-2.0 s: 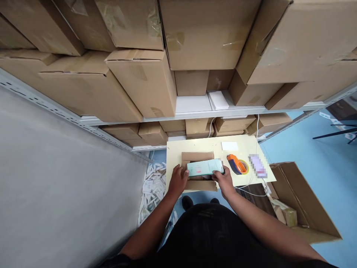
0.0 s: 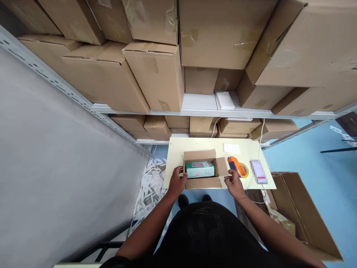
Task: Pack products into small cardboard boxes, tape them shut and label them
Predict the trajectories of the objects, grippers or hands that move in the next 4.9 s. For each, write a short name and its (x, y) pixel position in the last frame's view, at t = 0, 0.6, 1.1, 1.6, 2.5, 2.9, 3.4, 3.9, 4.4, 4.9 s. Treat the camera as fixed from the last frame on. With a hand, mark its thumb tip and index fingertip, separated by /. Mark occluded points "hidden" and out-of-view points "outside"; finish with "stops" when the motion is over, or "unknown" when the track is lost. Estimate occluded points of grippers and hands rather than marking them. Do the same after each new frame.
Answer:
small open cardboard box: (201, 170) (203, 170) (181, 207) outside outside outside outside outside (194, 219) (209, 177)
mint green product box: (200, 170) (204, 170) (182, 209) outside outside outside outside outside (194, 220) (209, 178)
small white packet: hidden hidden hidden hidden hidden outside hidden outside (188, 215) (207, 172)
left hand: (185, 174)/(184, 168) (193, 181)/(194, 181) (171, 250)/(165, 237) unknown
right hand: (225, 178)/(228, 171) (217, 169)/(216, 167) (198, 189)/(199, 191) outside outside outside outside outside (213, 210)/(211, 206) (224, 185)/(222, 170)

